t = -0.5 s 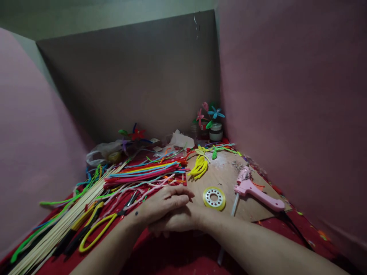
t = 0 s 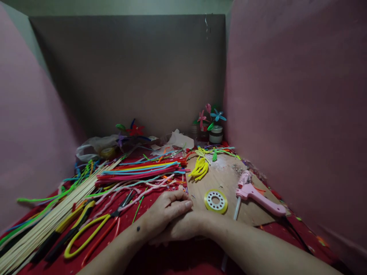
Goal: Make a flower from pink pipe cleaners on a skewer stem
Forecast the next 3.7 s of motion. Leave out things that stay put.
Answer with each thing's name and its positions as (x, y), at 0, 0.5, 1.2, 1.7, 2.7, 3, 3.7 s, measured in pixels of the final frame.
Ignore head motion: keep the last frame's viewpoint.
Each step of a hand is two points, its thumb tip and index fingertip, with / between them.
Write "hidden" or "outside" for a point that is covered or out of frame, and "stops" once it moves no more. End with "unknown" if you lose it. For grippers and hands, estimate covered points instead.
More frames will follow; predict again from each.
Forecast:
bundle of multicolored pipe cleaners: (140, 171) (140, 171) (140, 171) (140, 171) (132, 171) (130, 173) (132, 174)
left hand: (191, 206)/(193, 209) (179, 186)/(180, 190) (147, 180)/(152, 179) (148, 178)/(150, 172) stops

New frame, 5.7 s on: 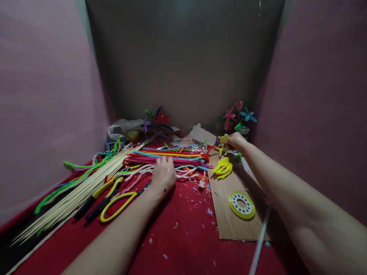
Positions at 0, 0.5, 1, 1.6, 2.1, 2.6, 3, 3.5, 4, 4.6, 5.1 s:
bundle of multicolored pipe cleaners: (166, 158) (166, 158) (166, 158) (159, 158) (156, 157) (158, 154) (157, 155) (158, 155) (159, 154) (163, 156) (167, 155)
left hand: (171, 167)/(170, 163) (171, 167)/(171, 163) (170, 167)/(171, 162) (168, 165)/(170, 161) (173, 167)/(174, 166) (173, 167)/(173, 166) (169, 168)/(169, 165) (170, 168)/(171, 163) (170, 168)/(173, 157) (173, 169)/(178, 159) (174, 169)/(178, 159)

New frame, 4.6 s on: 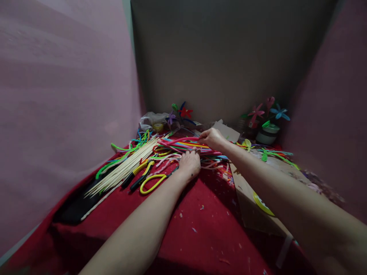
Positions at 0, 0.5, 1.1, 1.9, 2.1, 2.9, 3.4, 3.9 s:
pink pipe cleaner: (185, 139) (192, 138) (202, 137) (227, 154) (229, 158) (226, 154) (227, 158) (227, 159)
pink pipe cleaner: hidden hidden (200, 137) (198, 160) (190, 154) (197, 142) stops
left hand: (197, 159)/(200, 151) (197, 159)/(201, 151) (199, 151)/(201, 150) (203, 150)/(203, 150) (198, 149)/(196, 144) (222, 152)/(217, 156) (225, 156)/(220, 161) (227, 159)/(223, 165)

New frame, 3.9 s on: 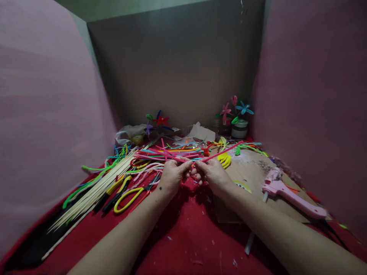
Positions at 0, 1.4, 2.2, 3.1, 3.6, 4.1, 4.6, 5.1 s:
pink pipe cleaner: (196, 161) (180, 148) (177, 147) (178, 150) (178, 150) (179, 151) (181, 149) (183, 148)
left hand: (194, 162)/(192, 168) (196, 162)/(195, 167) (193, 160)/(192, 164) (192, 159)/(187, 163) (193, 159)/(185, 165) (193, 160)/(185, 166) (193, 159)/(188, 167) (193, 162)/(195, 163)
right hand: (195, 162)/(194, 169) (193, 173)/(190, 175) (192, 165)/(194, 165) (190, 168)/(188, 170) (190, 169)/(188, 171) (191, 171)/(189, 174) (194, 166)/(193, 169) (195, 166)/(195, 169)

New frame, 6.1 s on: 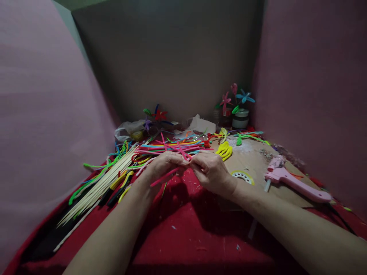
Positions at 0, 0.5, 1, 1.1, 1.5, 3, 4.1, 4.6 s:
pink pipe cleaner: (182, 163) (177, 157) (195, 145) (196, 145) (197, 143) (189, 156) (189, 164) (192, 164)
left hand: (187, 164)/(182, 168) (190, 159)/(192, 157) (190, 157)/(189, 162) (190, 158)/(188, 161) (191, 157)/(189, 161) (190, 155)/(188, 160) (194, 158)/(189, 160) (190, 167)/(190, 168)
right hand: (194, 165)/(193, 172) (192, 160)/(195, 164) (192, 164)/(193, 172) (192, 162)/(194, 170) (192, 159)/(195, 168) (188, 159)/(190, 167) (192, 162)/(191, 163) (195, 166)/(191, 164)

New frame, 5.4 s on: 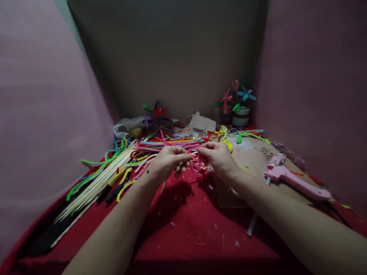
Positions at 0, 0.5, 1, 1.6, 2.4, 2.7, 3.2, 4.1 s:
pink pipe cleaner: (194, 155) (194, 154) (199, 153) (197, 155) (198, 154) (200, 152) (192, 148) (192, 146)
left hand: (195, 158)/(190, 162) (196, 150)/(192, 154) (200, 160)/(199, 168) (200, 161)/(192, 161) (203, 163)/(200, 162) (200, 158)/(198, 157) (190, 150)/(186, 150) (194, 154)/(192, 151)
right hand: (197, 149)/(199, 154) (196, 153)/(197, 157) (200, 154)/(200, 156) (197, 155)/(199, 157) (198, 147)/(202, 151) (199, 146)/(203, 149) (192, 156)/(196, 160) (199, 147)/(201, 150)

